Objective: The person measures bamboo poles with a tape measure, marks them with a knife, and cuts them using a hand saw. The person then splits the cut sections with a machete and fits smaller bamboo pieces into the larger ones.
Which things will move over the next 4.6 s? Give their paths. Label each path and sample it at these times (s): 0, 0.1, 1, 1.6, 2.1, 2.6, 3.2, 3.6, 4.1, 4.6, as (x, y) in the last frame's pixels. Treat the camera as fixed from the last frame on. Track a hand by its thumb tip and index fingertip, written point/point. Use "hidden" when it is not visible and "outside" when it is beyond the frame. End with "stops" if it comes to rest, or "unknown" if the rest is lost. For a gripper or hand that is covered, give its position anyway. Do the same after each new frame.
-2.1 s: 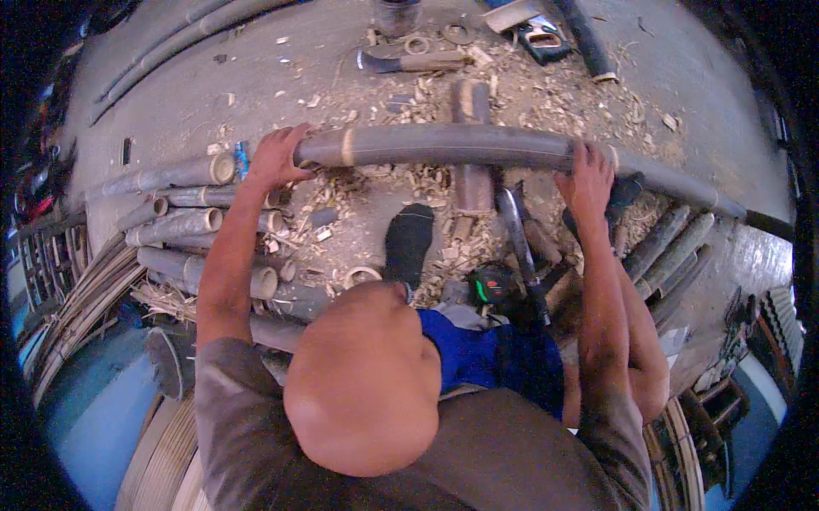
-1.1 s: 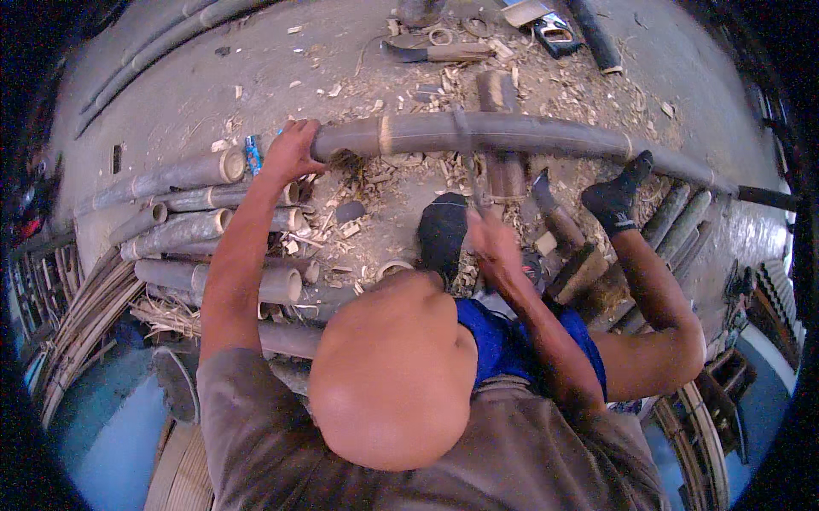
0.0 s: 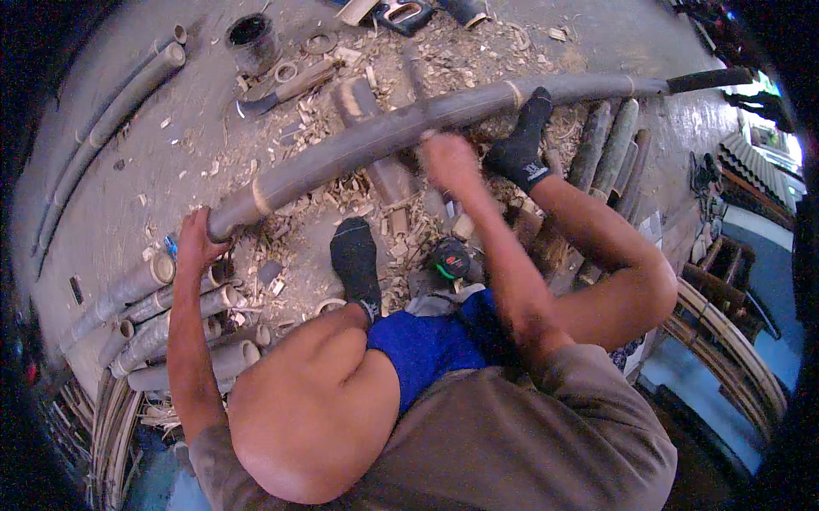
long bamboo pole: (377, 137) (373, 138) (415, 121) (377, 137) (387, 131) (385, 132) (399, 133) (407, 153) (407, 153) (396, 134)
machete with dark handle: (424, 112) (367, 143) (534, 124) (455, 168) (432, 160) (419, 163) (437, 199) (468, 190) (469, 190) (435, 165)
left hand: (220, 249)/(202, 212) (221, 250)/(202, 215) (347, 176)/(333, 128) (281, 217)/(266, 170) (387, 144)/(357, 122) (387, 138)/(358, 122) (380, 158)/(360, 117) (301, 253)/(265, 227) (182, 277)/(155, 245) (388, 136)/(360, 117)
right hand: (412, 140)/(420, 159) (387, 162)/(400, 174) (525, 154)/(514, 169) (464, 217)/(467, 182) (448, 219)/(447, 178) (440, 223)/(435, 182) (451, 251)/(447, 208) (454, 230)/(460, 193) (462, 227)/(474, 182) (445, 221)/(445, 179)

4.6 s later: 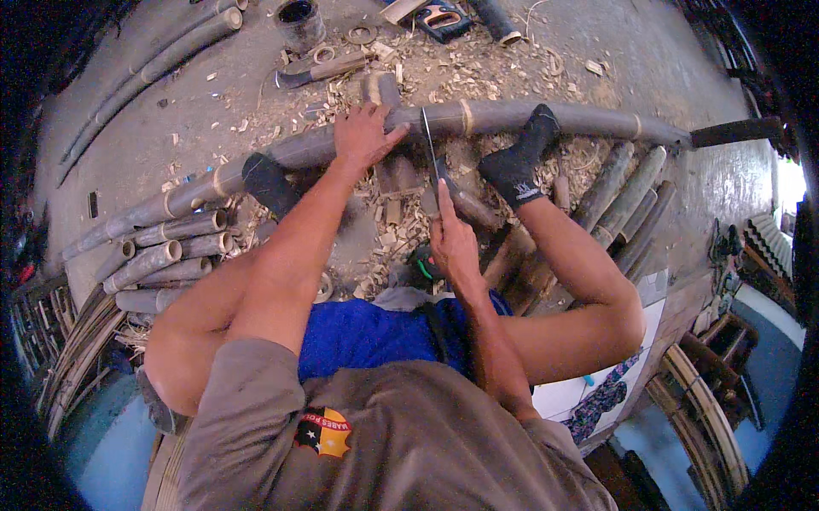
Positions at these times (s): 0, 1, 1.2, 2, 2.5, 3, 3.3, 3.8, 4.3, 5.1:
long bamboo pole: (399, 125) (409, 121) (404, 123) (387, 127) (419, 124) (427, 121) (431, 119) (428, 118) (423, 119) (390, 137)
machete with dark handle: (433, 162) (432, 203) (426, 216) (438, 223) stops
left hand: (403, 130)/(384, 109) (386, 150)/(384, 108) (373, 153)/(368, 111) (393, 154)/(387, 112) (407, 154)/(409, 111) (383, 160)/(384, 116) (383, 159)/(382, 114) (384, 162)/(382, 118) (388, 162)/(385, 117) (404, 165)/(399, 121)
right hand: (435, 221)/(444, 180) (435, 261)/(437, 217) (431, 266)/(433, 223) (470, 142)/(460, 100) (482, 149)/(479, 119) (455, 150)/(454, 109) (454, 149)/(453, 107) (455, 153)/(455, 109) (460, 150)/(460, 108) (476, 150)/(469, 108)

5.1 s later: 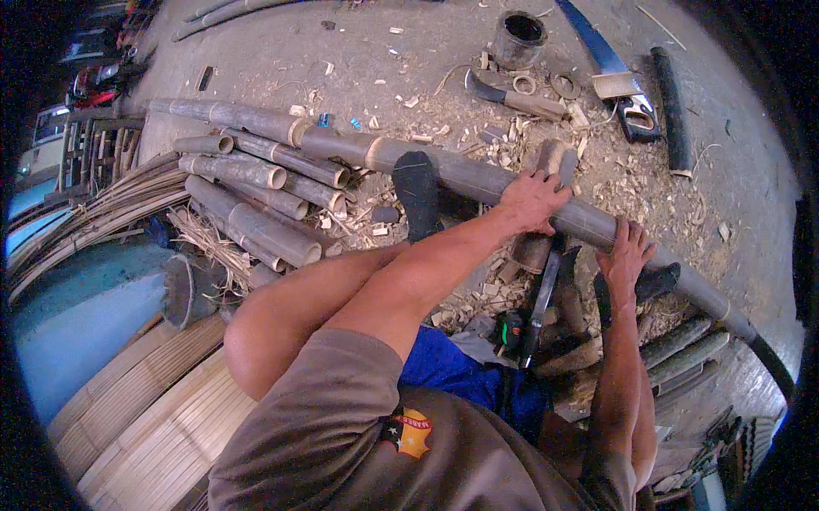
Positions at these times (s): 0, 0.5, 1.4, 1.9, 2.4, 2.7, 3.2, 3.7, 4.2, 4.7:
long bamboo pole: (557, 211) (572, 217) (566, 216) (564, 211) (567, 208) (564, 204) (569, 208) (556, 203) stops
left hand: (547, 235)/(565, 193) (546, 233)/(564, 196) (529, 224)/(550, 184) (539, 223)/(552, 184) (536, 223)/(553, 180) (528, 217)/(548, 175) (533, 222)/(553, 181) (509, 211)/(527, 169) stops
right hand: (606, 255)/(624, 217) (603, 258)/(624, 226) (586, 248)/(606, 213) (595, 246)/(613, 211) (587, 239)/(607, 207) (585, 235)/(606, 203) (588, 242)/(610, 208) (591, 236)/(610, 203) (601, 230)/(610, 211) (594, 242)/(614, 210)

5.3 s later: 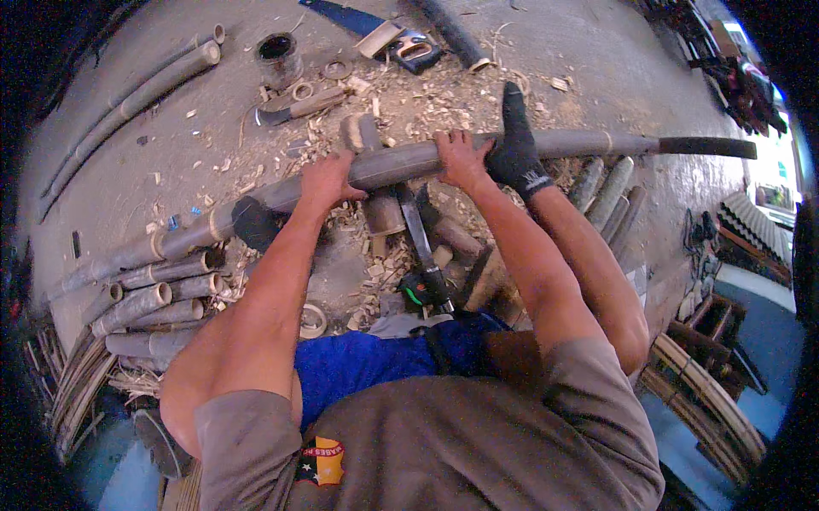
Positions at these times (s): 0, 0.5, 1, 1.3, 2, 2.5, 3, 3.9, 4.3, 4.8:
long bamboo pole: (384, 167) (378, 171) (383, 170) (382, 169) (384, 168) (383, 167) (385, 168) (449, 210) stops
left hand: (359, 198)/(347, 161) (368, 199)/(354, 161) (370, 198)/(357, 156) (366, 196)/(355, 158) (360, 200)/(347, 162) (357, 199)/(344, 162) (350, 200)/(342, 157) (260, 187)/(261, 81) (309, 293)/(275, 202) (451, 361)/(420, 265)
right hand: (443, 178)/(440, 137) (453, 175)/(442, 135) (454, 176)/(445, 135) (451, 176)/(440, 135) (443, 175)/(436, 139) (430, 172)/(433, 138) (432, 174)/(428, 137) (446, 181)/(464, 148) (518, 178)/(543, 155) (527, 178)/(552, 153)

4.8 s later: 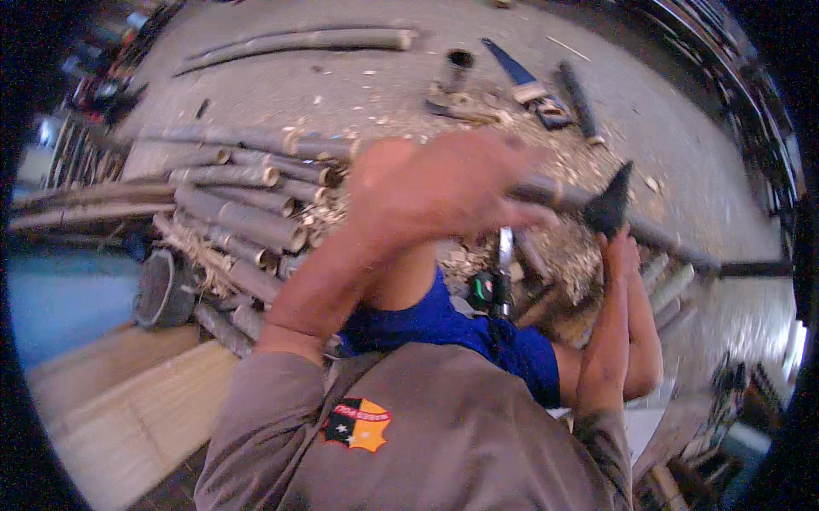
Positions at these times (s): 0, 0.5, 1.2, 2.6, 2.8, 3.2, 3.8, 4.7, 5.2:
short greenish bamboo section: (672, 289) (672, 289) (672, 289) (672, 289) (672, 289) (649, 324) (662, 322) (575, 109) (531, 111)
left hand: (539, 224)/(539, 155) (525, 244)/(522, 181) (519, 240)/(521, 175) (461, 184)/(466, 133) (458, 168)/(459, 126) (469, 177)/(471, 123) (449, 168)/(492, 117) (573, 149)/(561, 122) (534, 135)/(537, 145)
right hand: (603, 235)/(627, 223) (603, 234)/(630, 218) (603, 235)/(630, 220) (608, 359)/(608, 362) (592, 347)/(594, 356) (599, 324)/(599, 334) (624, 351)/(618, 341) (555, 214)/(593, 184) (497, 235)/(528, 226)

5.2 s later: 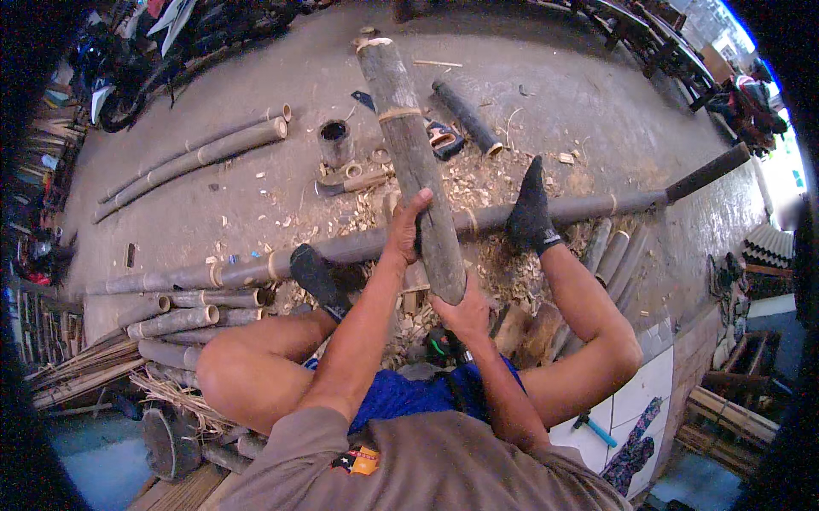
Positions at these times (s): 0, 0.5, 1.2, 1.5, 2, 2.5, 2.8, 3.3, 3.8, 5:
short curved knife with wooden handle: (471, 289) (471, 289) (467, 292) (453, 284) (419, 259) (422, 259) (413, 260) (442, 327) (461, 312) (299, 115)
short greenish bamboo section: (413, 172) (369, 176) (420, 156) (433, 154) (432, 170) (431, 165) (426, 167) (381, 168) (274, 237) (266, 221)
left hand: (426, 193)/(436, 196) (378, 184)/(372, 175) (439, 171)/(407, 143) (453, 175)/(414, 146) (455, 169)/(421, 138) (450, 160)/(419, 133) (445, 161)/(407, 137) (384, 147)/(346, 136) (278, 239)/(265, 225) (308, 104)/(305, 109)
right hand: (431, 299)/(458, 275) (429, 308)/(444, 290) (459, 294)/(471, 290) (446, 290)/(450, 290) (406, 269)/(415, 270) (411, 271)/(419, 273) (404, 265)/(414, 269) (434, 317)/(444, 323) (459, 326)/(468, 297) (486, 176)/(494, 158)

